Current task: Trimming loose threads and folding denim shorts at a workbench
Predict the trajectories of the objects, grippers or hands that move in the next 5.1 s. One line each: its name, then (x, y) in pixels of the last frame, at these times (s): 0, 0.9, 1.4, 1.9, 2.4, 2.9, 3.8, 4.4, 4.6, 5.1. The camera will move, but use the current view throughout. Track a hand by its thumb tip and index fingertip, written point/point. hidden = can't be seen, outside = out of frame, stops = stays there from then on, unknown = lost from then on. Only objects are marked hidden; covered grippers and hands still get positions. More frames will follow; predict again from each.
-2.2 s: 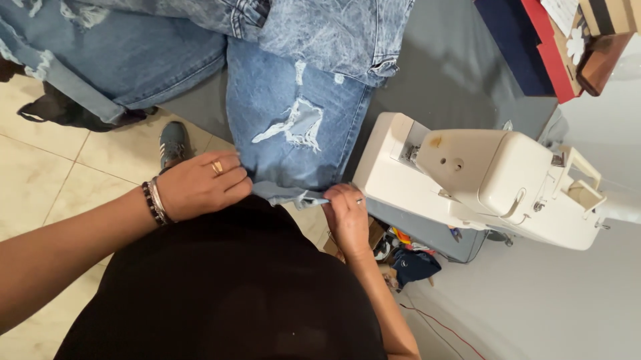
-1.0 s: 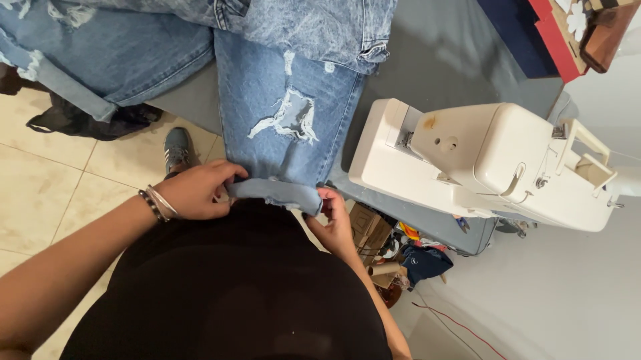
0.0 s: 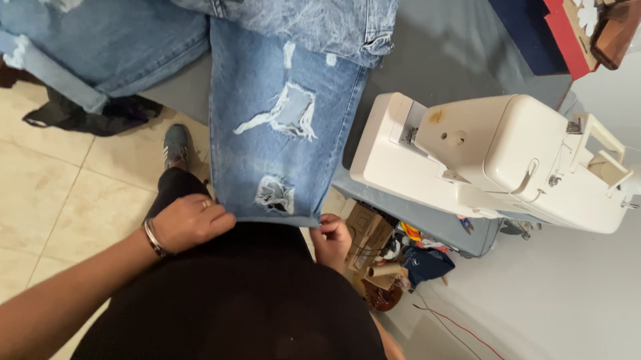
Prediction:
blue ripped denim shorts: (250, 72) (246, 98) (267, 74) (256, 43) (265, 45) (245, 68) (239, 80) (242, 76) stops
left hand: (229, 216)/(223, 219) (211, 216)/(209, 212) (221, 158)/(218, 128) (234, 169)/(237, 161) (232, 167)/(233, 152) (212, 194)/(211, 174) (213, 187)/(204, 186) (205, 186)/(215, 186) (203, 173)/(211, 177) (206, 164)/(213, 170)
right hand: (312, 222)/(321, 231) (311, 219)/(313, 226) (311, 204)/(326, 195) (326, 206)/(328, 201) (251, 129)/(250, 123) (270, 188)/(282, 174) (298, 205)/(302, 202) (313, 209)/(310, 206) (320, 205)/(313, 192) (320, 207)/(316, 204)

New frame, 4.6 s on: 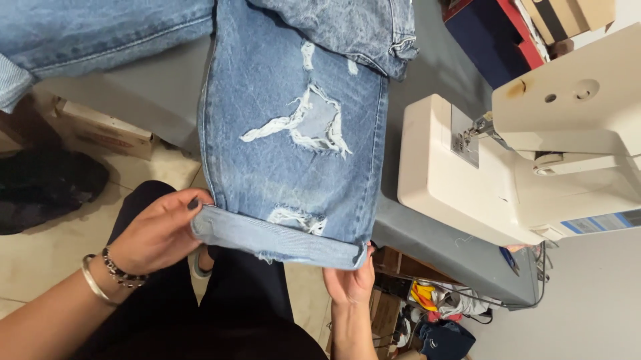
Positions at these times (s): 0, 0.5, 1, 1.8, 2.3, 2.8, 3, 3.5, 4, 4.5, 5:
blue ripped denim shorts: (260, 72) (262, 73) (260, 72) (256, 67) (264, 60) (261, 53) (256, 51) (259, 67) stops
left hand: (201, 209)/(213, 217) (206, 196)/(216, 208) (221, 237)/(199, 225) (205, 211)/(204, 219) (212, 224)/(211, 223) (226, 204)/(229, 200) (197, 219)/(214, 199) (207, 231)/(188, 231) (234, 238)/(228, 207) (224, 194)/(219, 204) (221, 211)/(226, 194)
right hand: (369, 247)/(357, 229) (368, 250)/(356, 251) (356, 244)/(353, 245) (358, 242)/(362, 237) (335, 250)/(348, 257) (350, 228)/(342, 222) (360, 232)/(358, 231) (341, 256)/(355, 253) (319, 263)/(336, 246) (351, 237)/(346, 239) (331, 242)/(354, 231)

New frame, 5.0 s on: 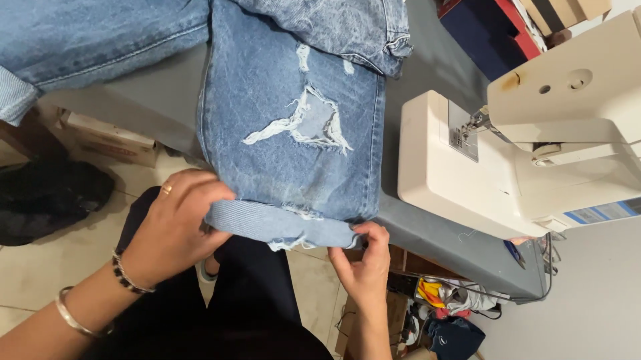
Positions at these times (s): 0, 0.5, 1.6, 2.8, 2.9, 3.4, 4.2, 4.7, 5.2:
left hand: (225, 216)/(229, 200) (241, 244)/(238, 223) (211, 160)/(225, 174) (238, 224)/(233, 186) (236, 212)/(232, 184) (206, 200)/(229, 198) (187, 203)/(214, 204) (206, 201)/(221, 208) (229, 206)/(247, 204)
right hand: (335, 243)/(357, 230) (332, 226)/(349, 225) (389, 213)/(374, 205) (340, 237)/(348, 223) (339, 232)/(349, 217) (358, 225)/(367, 211) (351, 231)/(362, 236) (342, 231)/(357, 228) (332, 218)/(333, 213)

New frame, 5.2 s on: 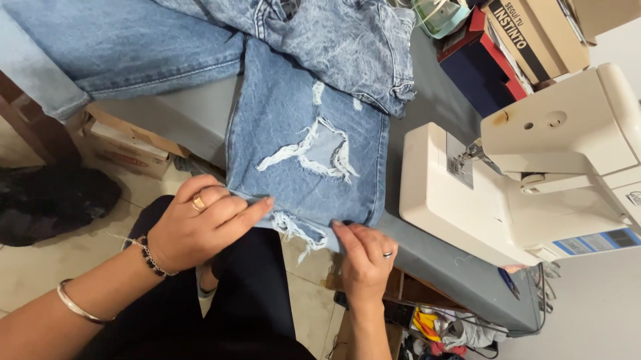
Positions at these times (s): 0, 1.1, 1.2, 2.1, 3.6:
left hand: (251, 205)/(266, 205) (255, 198)/(248, 187) (254, 204)/(251, 187) (337, 255)/(330, 247) (235, 197)/(243, 250)
right hand: (339, 229)/(341, 223) (327, 216)/(346, 221) (330, 219)/(344, 222) (379, 250)/(375, 249) (365, 223)/(363, 214)

